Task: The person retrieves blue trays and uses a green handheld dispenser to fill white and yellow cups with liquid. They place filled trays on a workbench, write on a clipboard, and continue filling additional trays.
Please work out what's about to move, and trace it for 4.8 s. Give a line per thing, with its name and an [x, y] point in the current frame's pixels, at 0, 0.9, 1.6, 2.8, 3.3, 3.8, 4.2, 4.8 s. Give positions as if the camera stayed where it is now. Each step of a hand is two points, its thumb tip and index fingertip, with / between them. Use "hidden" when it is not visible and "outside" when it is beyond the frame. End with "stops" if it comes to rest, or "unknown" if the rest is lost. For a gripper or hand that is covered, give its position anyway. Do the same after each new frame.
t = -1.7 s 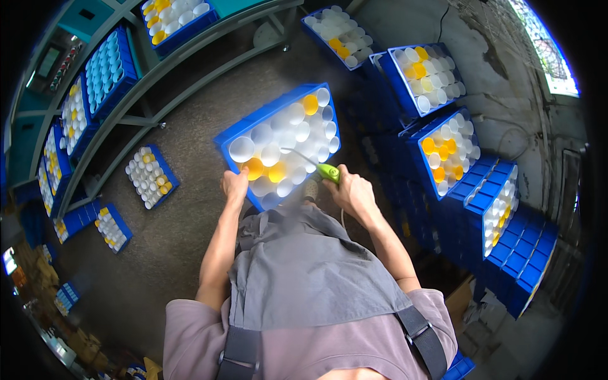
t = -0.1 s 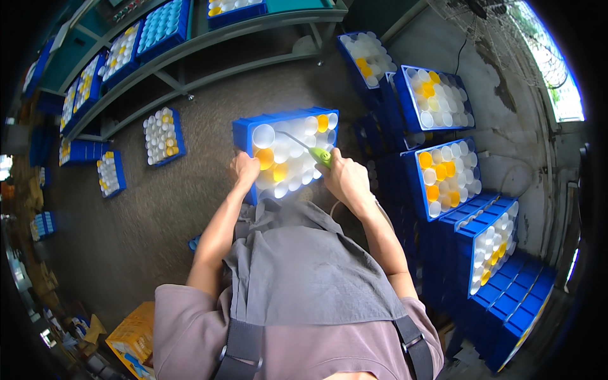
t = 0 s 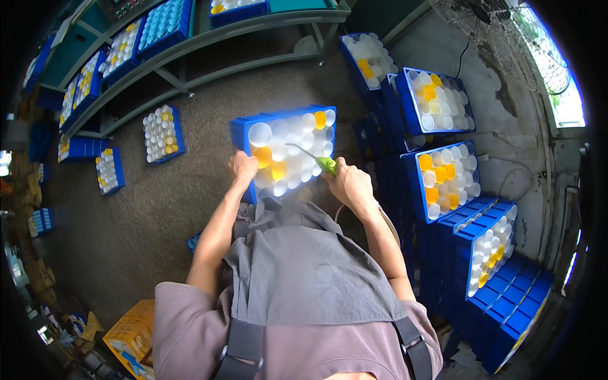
blue tray of white and yellow cups: [287, 151] [274, 133] [274, 128] [265, 128] [266, 135] [260, 131] [260, 120] [260, 114]
green spray gun with metal nozzle: [326, 164] [352, 125] [352, 140] [302, 161] [299, 176] [308, 171] [337, 147] [350, 136]
left hand: [250, 158]/[244, 158] [232, 153]/[227, 162] [230, 150]/[226, 159] [234, 146]/[232, 152] [237, 141]/[234, 144] [228, 148]/[226, 151] [223, 150]/[221, 158] [220, 148]/[218, 155]
right hand: [324, 174]/[339, 169] [346, 130]/[360, 133] [348, 145]/[363, 146] [300, 169]/[316, 163] [297, 183]/[311, 178] [306, 178]/[321, 175] [333, 153]/[349, 152] [343, 141]/[358, 143]

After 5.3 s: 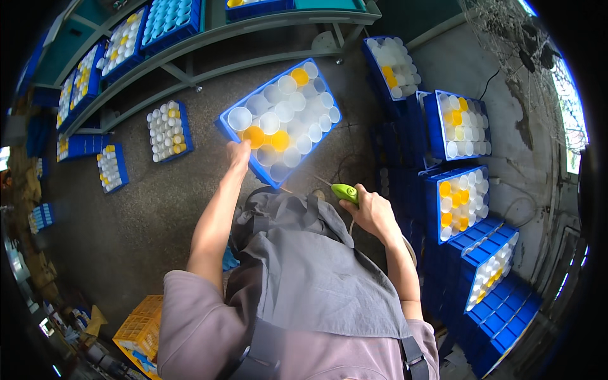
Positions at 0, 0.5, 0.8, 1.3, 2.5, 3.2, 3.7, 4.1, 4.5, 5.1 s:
blue tray of white and yellow cups: [281, 121] [281, 114] [282, 115] [283, 101] outside stops
green spray gun with metal nozzle: [345, 193] [330, 161] [366, 158] [392, 156] hidden hidden hidden hidden hidden hidden
left hand: [249, 140]/[245, 146] [249, 128]/[243, 136] [242, 122]/[238, 128] [234, 112]/[233, 117] [282, 71]/[272, 76] [188, 165]/[191, 171] [124, 81]/[117, 92] [122, 67]/[115, 70] stops
right hand: [344, 200]/[360, 194] [329, 171]/[347, 165] [360, 169]/[378, 167] [391, 164]/[406, 163] [367, 3]/outside unknown

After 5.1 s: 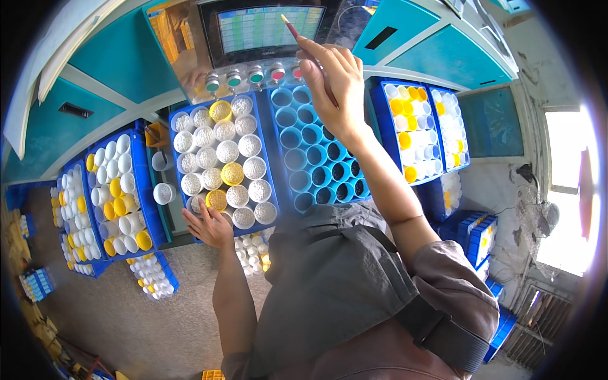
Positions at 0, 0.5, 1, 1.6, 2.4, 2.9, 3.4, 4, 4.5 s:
red pencil: [309, 57] [299, 53] [293, 50] [306, 53] [316, 83] [328, 78] [326, 75] [313, 44] [291, 51]
left hand: [210, 208]/[199, 200] [210, 208]/[197, 202] [210, 207]/[188, 206] stops
right hand: [298, 64]/[302, 44] [291, 59]/[291, 40] [288, 57]/[288, 39] [298, 60]/[299, 44] [310, 84]/[309, 71] [324, 76]/[323, 66] [320, 74]/[321, 64] [308, 49]/[309, 38] [285, 61]/[287, 45]

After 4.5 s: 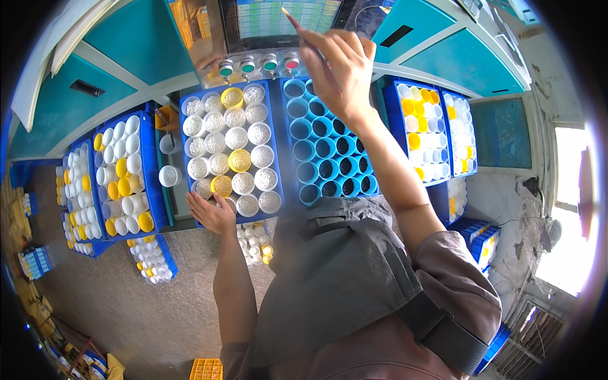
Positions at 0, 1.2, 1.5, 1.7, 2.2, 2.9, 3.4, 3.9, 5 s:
red pencil: [307, 40] [338, 131] [338, 131] [339, 131] [339, 131] [339, 132] [337, 131] hidden hidden
right hand: [300, 49]/[303, 34] [332, 150]/[333, 135] [332, 150]/[333, 136] [333, 150]/[334, 136] [332, 152]/[334, 138] [333, 151]/[334, 138] [333, 151]/[334, 137] [334, 151]/[335, 138] [329, 138]/[334, 124]

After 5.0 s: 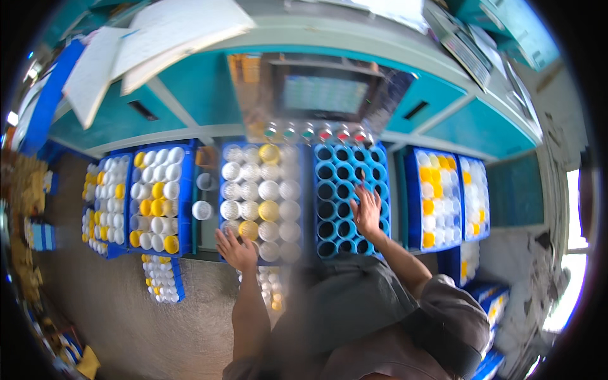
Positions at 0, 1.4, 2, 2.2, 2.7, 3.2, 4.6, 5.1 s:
red pencil: hidden hidden hidden hidden hidden [169, 59] [115, 74] [96, 79]
white ring-bound notebook: [92, 76] [92, 76] [92, 76] [92, 76] [92, 76] [92, 76] [92, 74] [102, 66]
right hand: [351, 201]/[356, 188] [356, 200]/[360, 189] [357, 200]/[362, 188] [357, 202]/[362, 189] [338, 191]/[342, 177] [176, 102]/[160, 79] [127, 84]/[111, 76] [115, 81]/[103, 81]

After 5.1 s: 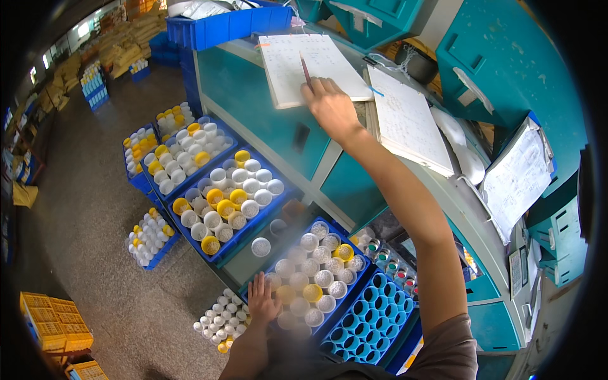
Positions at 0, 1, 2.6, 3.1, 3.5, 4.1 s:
red pencil: [308, 78] [473, 199] [500, 202] [523, 150] [511, 168] [492, 193]
white ring-bound notebook: [309, 68] [436, 159] [419, 157] stops
left hand: [279, 296]/[269, 280] [289, 276]/[277, 260] [398, 86]/[387, 86] [398, 88]/[389, 87] [393, 89]/[392, 86] [398, 90]/[387, 87]
right hand: [318, 100]/[312, 89] [453, 214]/[467, 195] [493, 195]/[496, 193] [524, 138]/[517, 145] [524, 130]/[516, 129] [477, 199]/[484, 194]

